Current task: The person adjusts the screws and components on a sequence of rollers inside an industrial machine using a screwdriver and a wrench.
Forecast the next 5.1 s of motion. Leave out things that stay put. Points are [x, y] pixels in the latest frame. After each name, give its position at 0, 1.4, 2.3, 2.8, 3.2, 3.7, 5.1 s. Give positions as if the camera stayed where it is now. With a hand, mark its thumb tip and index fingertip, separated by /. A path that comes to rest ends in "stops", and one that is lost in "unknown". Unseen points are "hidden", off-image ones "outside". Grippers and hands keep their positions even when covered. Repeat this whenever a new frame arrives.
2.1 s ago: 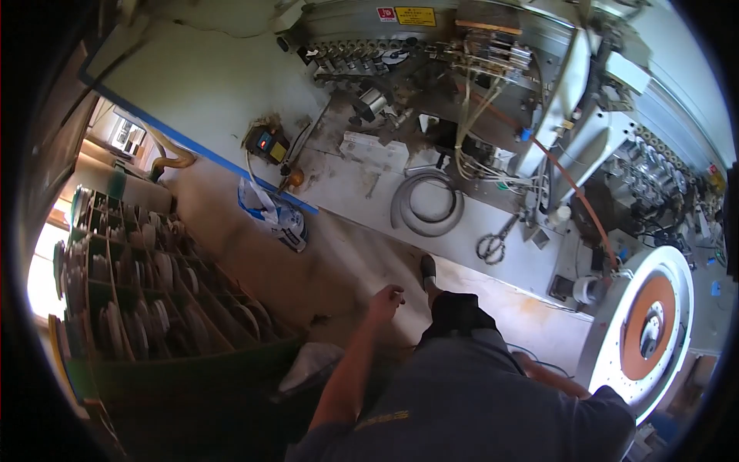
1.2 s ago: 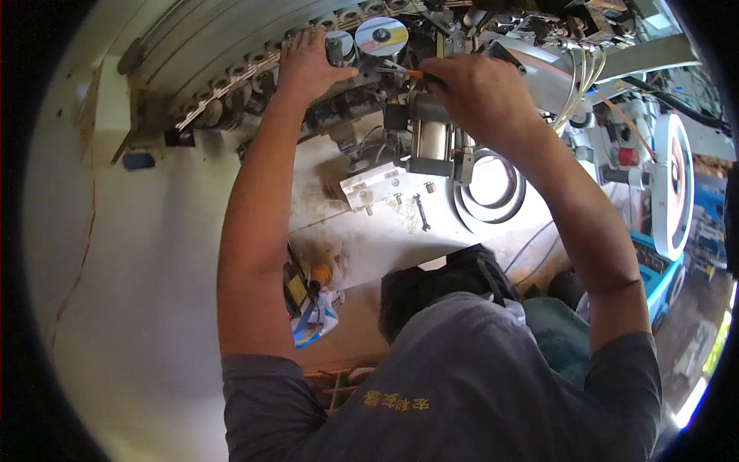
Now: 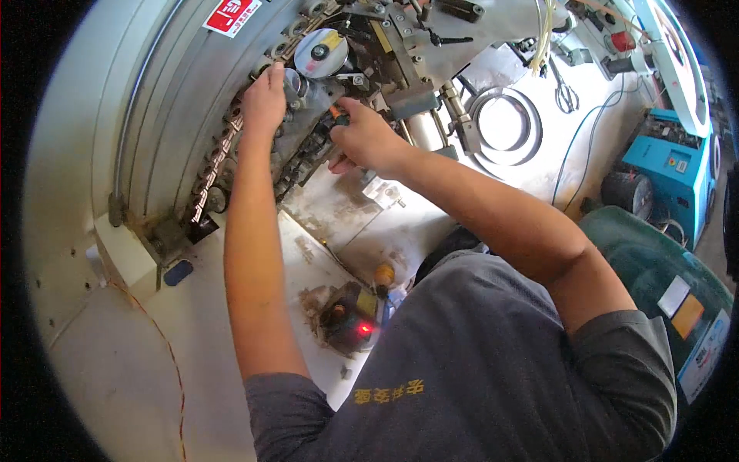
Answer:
screwdriver with orange and black handle: [336, 113] [316, 123] [316, 132] [316, 128] [329, 79] [328, 77] [324, 115]
right hand: [333, 138]/[331, 114] [313, 141]/[314, 119] [319, 151]/[322, 110] [312, 146]/[315, 131] [321, 91]/[327, 93] [320, 87]/[327, 89] [325, 131]/[323, 115]

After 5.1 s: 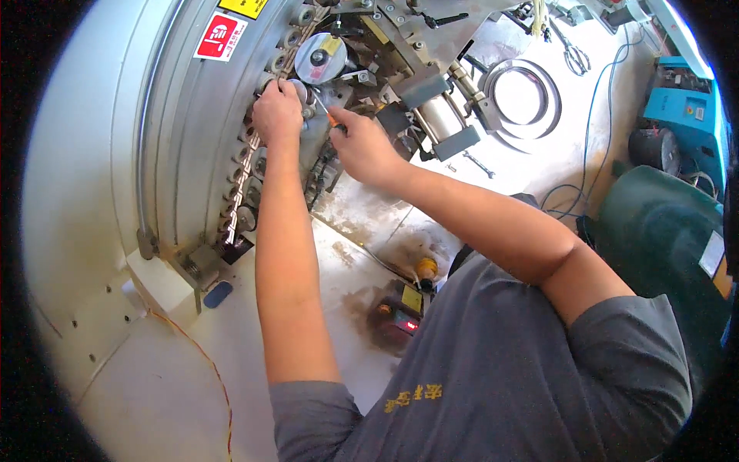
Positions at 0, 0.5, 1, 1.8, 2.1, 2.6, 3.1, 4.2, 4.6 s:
left hand: [283, 80]/[279, 89] [284, 79]/[282, 88] [284, 79]/[283, 88] [295, 79]/[296, 85] [291, 81]/[294, 87] [284, 80]/[283, 89] [282, 80]/[283, 85] [281, 78]/[280, 85] [276, 78]/[273, 85]
right hand: [337, 136]/[332, 121] [332, 126]/[327, 117] [330, 139]/[326, 118] [330, 125]/[325, 113] [334, 139]/[331, 119] [330, 141]/[328, 122] [316, 135]/[316, 108] [326, 129]/[321, 121] [323, 132]/[320, 118]

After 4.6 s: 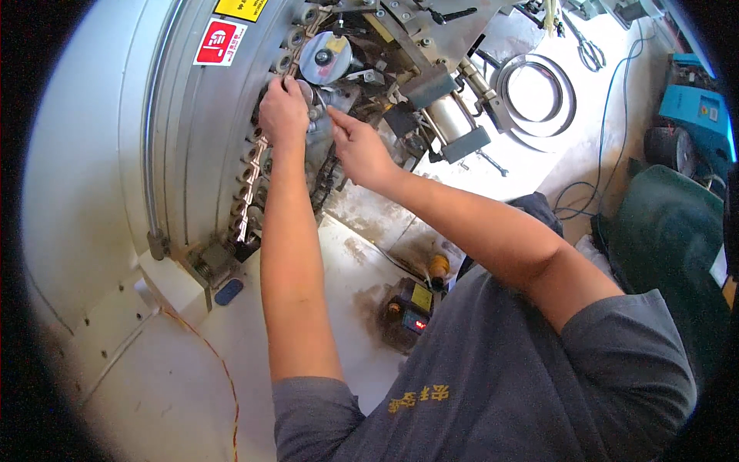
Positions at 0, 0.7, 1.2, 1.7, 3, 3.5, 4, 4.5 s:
right hand: [335, 132]/[332, 117] [335, 134]/[328, 125] [336, 121]/[331, 106] [336, 130]/[333, 116] [333, 133]/[321, 128] [336, 118]/[330, 109] [337, 138]/[333, 123] [326, 120]/[321, 109]

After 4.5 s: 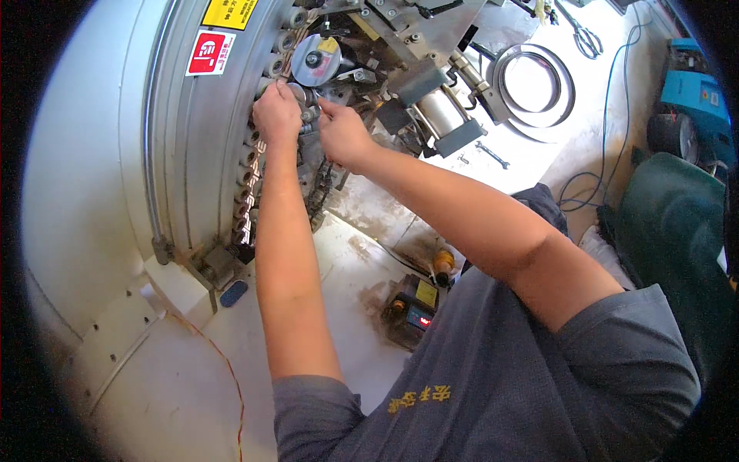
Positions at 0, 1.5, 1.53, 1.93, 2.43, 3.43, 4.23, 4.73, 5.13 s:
right hand: [321, 117]/[316, 106] [327, 119]/[318, 111] [328, 119]/[319, 110] [327, 124]/[319, 114] [333, 126]/[329, 114] [329, 128]/[324, 113] [331, 124]/[326, 111] [341, 127]/[331, 109] [340, 133]/[332, 116]

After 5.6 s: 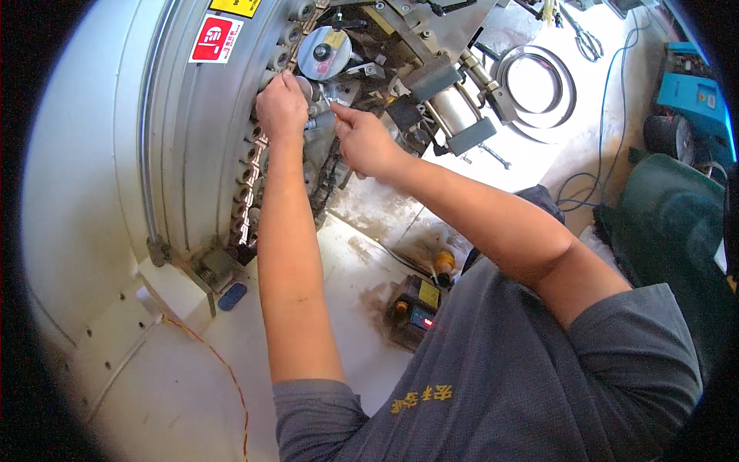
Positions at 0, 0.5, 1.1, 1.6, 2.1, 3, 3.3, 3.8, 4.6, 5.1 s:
screwdriver with orange and black handle: [336, 113] [335, 103] [348, 124] [343, 126] [337, 115] [338, 115] [335, 114] stops
right hand: [339, 126]/[332, 113] [333, 110]/[325, 103] [346, 133]/[345, 116] [347, 137]/[343, 118] [340, 124]/[333, 112] [338, 127]/[334, 117] [338, 125]/[333, 113] [339, 111]/[332, 101] [339, 126]/[332, 112] [340, 121]/[332, 108]

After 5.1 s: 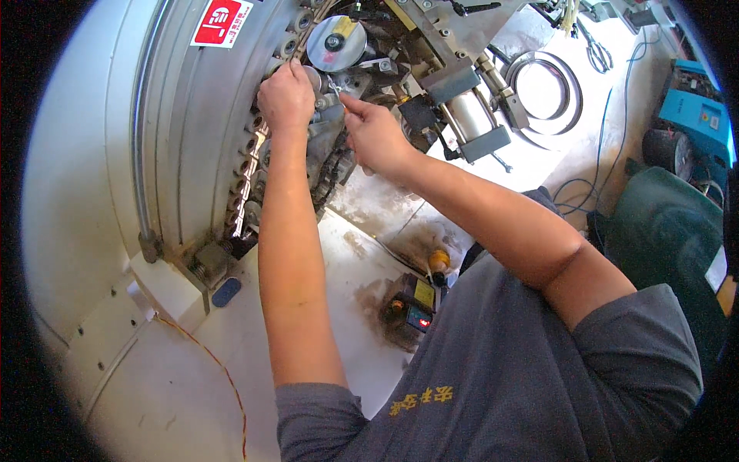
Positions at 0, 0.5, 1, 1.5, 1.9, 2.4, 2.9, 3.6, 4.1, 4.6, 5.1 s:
screwdriver with orange and black handle: [344, 104] [352, 112] [346, 104] [340, 109] [340, 102] [347, 113] [344, 99] [353, 114] [462, 198] [540, 265] [573, 216]
left hand: [297, 60]/[293, 74] [293, 63]/[289, 76] [297, 60]/[294, 73] [297, 60]/[293, 72] [298, 61]/[295, 73] [296, 59]/[293, 69] [302, 55]/[299, 64] [298, 60]/[290, 54] [401, 199]/[413, 145] [494, 274]/[490, 275] [444, 250]/[447, 224]
right hand: [347, 117]/[339, 103] [350, 118]/[343, 105] [346, 108]/[338, 96] [341, 122]/[338, 100] [338, 112]/[335, 97] [346, 119]/[341, 108] [345, 108]/[339, 97] [352, 122]/[346, 110] [473, 216]/[461, 201] [546, 276]/[544, 279] [581, 213]/[578, 228]

